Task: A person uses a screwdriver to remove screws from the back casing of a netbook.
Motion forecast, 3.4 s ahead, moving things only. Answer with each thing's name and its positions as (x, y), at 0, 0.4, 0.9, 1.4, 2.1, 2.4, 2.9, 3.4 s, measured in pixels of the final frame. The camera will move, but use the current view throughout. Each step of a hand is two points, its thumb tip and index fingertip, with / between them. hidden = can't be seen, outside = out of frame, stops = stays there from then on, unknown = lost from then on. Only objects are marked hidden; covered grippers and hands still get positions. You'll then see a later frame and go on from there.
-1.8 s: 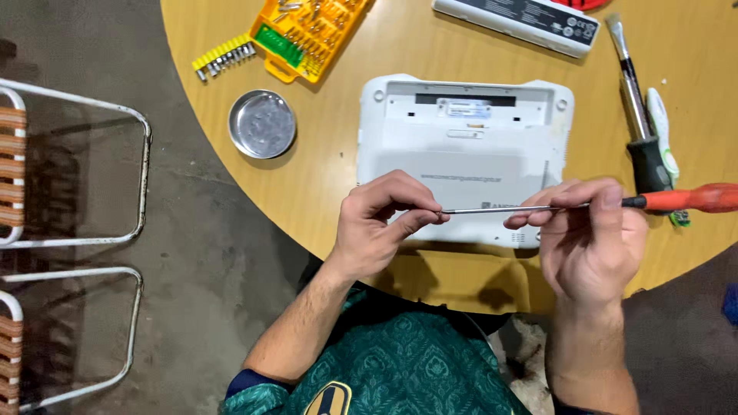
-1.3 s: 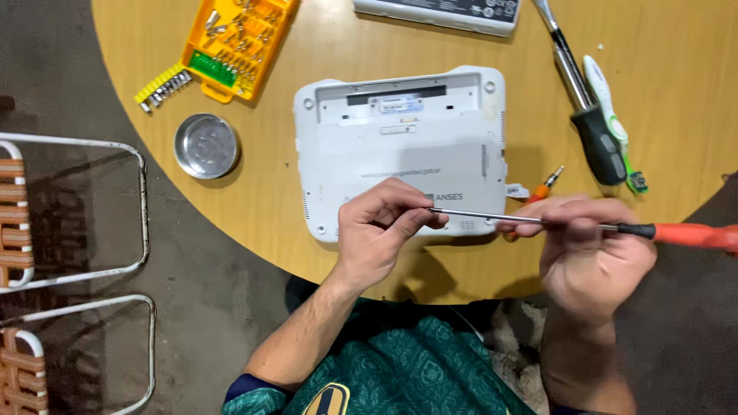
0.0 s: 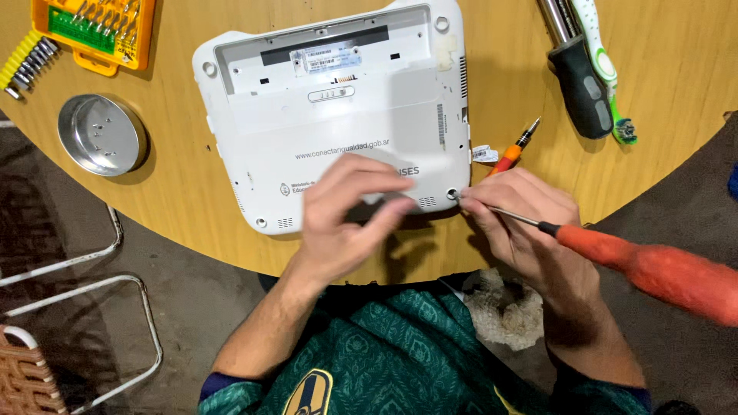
long red-handled screwdriver: (582, 242) (561, 258) (542, 233) (568, 234) (538, 266) (527, 280) (505, 299) (535, 324)
left hand: (415, 201)/(412, 182) (493, 219)/(512, 213) (504, 227)/(501, 218) (501, 231)/(527, 210) (486, 230)/(501, 228) (489, 254)/(512, 227) (489, 288)/(520, 282) (509, 311)/(531, 290)
right hand: (468, 198)/(462, 199) (481, 217)/(475, 200) (470, 209)/(495, 218) (482, 214)/(490, 211) (581, 325)/(619, 309) (512, 315)/(575, 324) (501, 322)/(537, 336) (495, 325)/(600, 371)

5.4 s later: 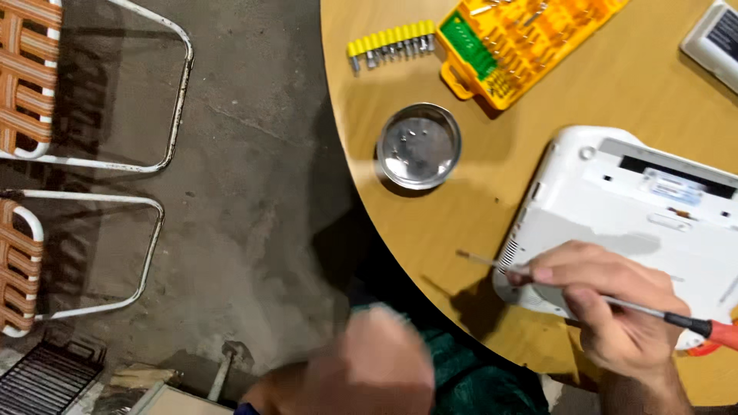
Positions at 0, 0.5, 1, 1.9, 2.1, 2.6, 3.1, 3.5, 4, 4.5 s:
long red-handled screwdriver: (657, 314) (561, 200) (564, 200) outside outside outside outside outside outside outside
tiny silver screw: hidden (392, 145) (392, 145) (524, 262) (572, 291) (646, 333) (724, 340) outside outside outside
right hand: (569, 285)/(539, 276) (474, 170)/(456, 168) (469, 169)/(450, 168) (702, 318)/(651, 299) outside/(700, 334) outside outside outside outside outside

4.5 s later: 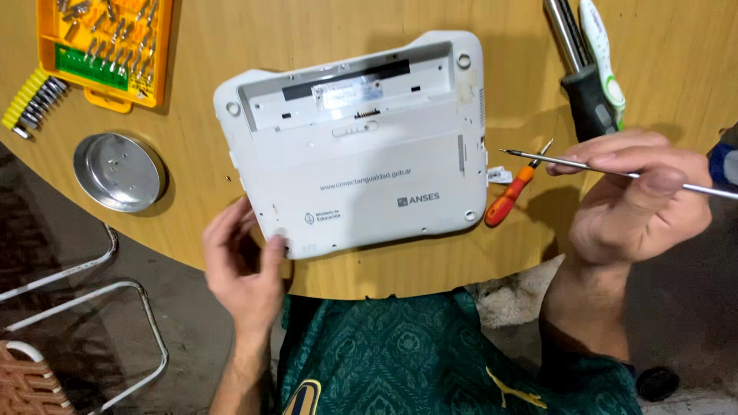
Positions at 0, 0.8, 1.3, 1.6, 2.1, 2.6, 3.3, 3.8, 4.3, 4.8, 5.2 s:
long red-handled screwdriver: (634, 176) (565, 194) (515, 185) (506, 155) (420, 89) (342, 42) (314, 73) (251, 81) (209, 67) (219, 41) (194, 57)
tiny silver screw: (503, 151) (507, 182) (449, 174) (434, 149) (305, 119) (249, 107) (243, 110) hidden hidden hidden hidden
left hand: (274, 234)/(239, 208) (262, 279)/(239, 226) (262, 249)/(239, 206) (248, 212)/(218, 171) (223, 204)/(220, 172) (225, 206)/(223, 178) (216, 197)/(212, 179) (171, 104)/(160, 76) (197, 106)/(170, 93) (195, 109)/(177, 82) (203, 108)/(190, 88)
right hand: (666, 173)/(608, 158) (627, 222)/(595, 190) (580, 194)/(541, 186) (570, 152)/(525, 156) (368, 98)/(357, 98) (260, 65)/(267, 85) (223, 110)/(239, 98) (246, 112)/(259, 99) (218, 99)/(247, 101) (245, 104)/(249, 97) (238, 121)/(224, 86)

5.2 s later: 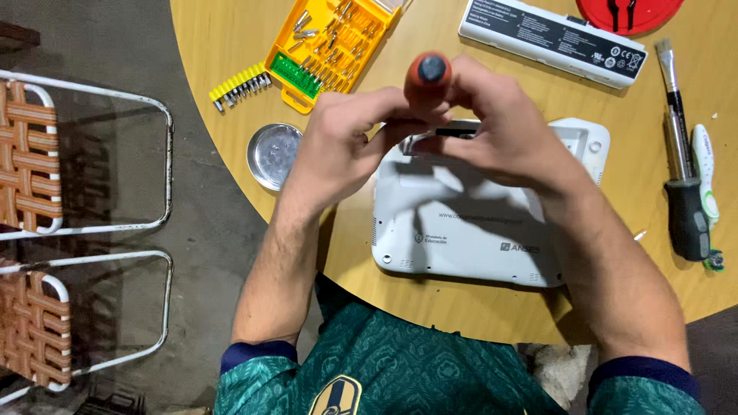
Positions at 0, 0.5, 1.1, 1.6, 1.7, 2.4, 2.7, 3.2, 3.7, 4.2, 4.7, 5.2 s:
long red-handled screwdriver: (427, 90) (406, 81) (457, 90) (456, 129) (465, 146) (311, 158) (314, 154) (414, 195) (598, 276) (671, 311) (690, 317) outside
tiny silver screw: hidden hidden hidden hidden hidden (260, 161) (260, 161) (318, 209) (422, 254) (471, 268) (501, 279) (570, 146)
left hand: (424, 126)/(435, 111) (441, 120)/(406, 119) (441, 128)/(416, 128) (430, 142)/(430, 138) (419, 158)/(436, 140) (274, 206)/(245, 200) (288, 198)/(251, 194) (288, 218)/(279, 194) (408, 262)/(409, 249) (474, 280)/(475, 268) (512, 283)/(514, 266) (485, 240)/(477, 211)
right hand: (417, 141)/(427, 114) (416, 125)/(421, 124) (475, 112)/(484, 33) (413, 133)/(466, 109) (412, 154)/(452, 93) (272, 152)/(278, 160) (277, 148)/(284, 157) (402, 191)/(379, 195) (564, 268)/(523, 264) (611, 302)/(571, 287) (576, 295)/(532, 278) (661, 147)/(620, 147)

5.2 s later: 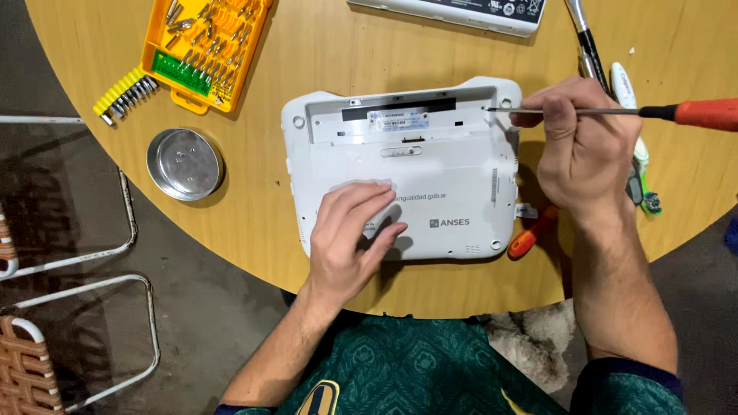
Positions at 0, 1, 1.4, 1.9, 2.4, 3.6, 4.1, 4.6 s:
long red-handled screwdriver: (652, 112) (625, 109) (621, 101) (584, 81) (603, 65) (624, 106) (614, 112) (592, 101)
left hand: (405, 223)/(390, 195) (394, 216)/(393, 204) (414, 212)/(406, 193) (562, 97)/(578, 79) (573, 96)/(568, 91) (562, 113)/(539, 114) (556, 125)/(578, 113) (440, 111)/(469, 80)
right hand: (559, 99)/(530, 104) (532, 94)/(517, 104) (516, 97)/(518, 105) (507, 101)/(530, 113) (509, 101)/(531, 104) (728, 121)/(737, 96) (704, 134)/(690, 44) (688, 113)/(646, 60)

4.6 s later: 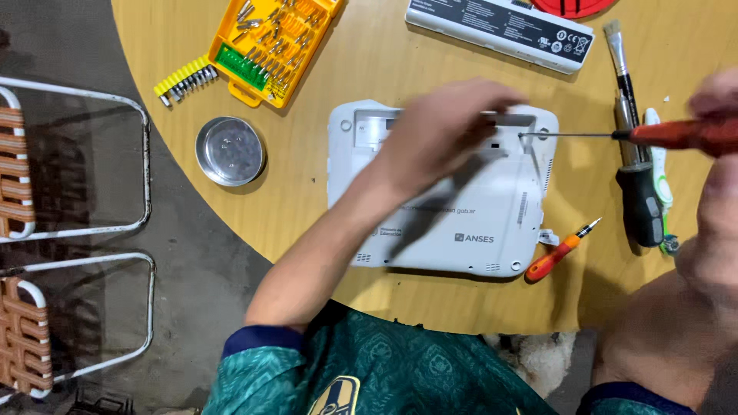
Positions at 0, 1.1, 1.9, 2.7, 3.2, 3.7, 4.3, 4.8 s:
long red-handled screwdriver: (640, 135) (637, 133) (648, 168) (650, 156) (650, 204) (650, 248) (400, 209) (289, 132)
tiny silver screw: (520, 135) (519, 119) (518, 134) (519, 132) hidden hidden hidden hidden
left hand: (484, 127)/(519, 102) (357, 211)/(340, 192) (355, 214)/(337, 195) (358, 212)/(340, 194) (360, 212)/(342, 195) (369, 228)/(349, 202) (276, 239)/(280, 237) (254, 225)/(254, 221)
right hand: (736, 156)/(696, 103) (723, 160)/outside (729, 194)/(728, 182) (719, 168)/(693, 164) unknown

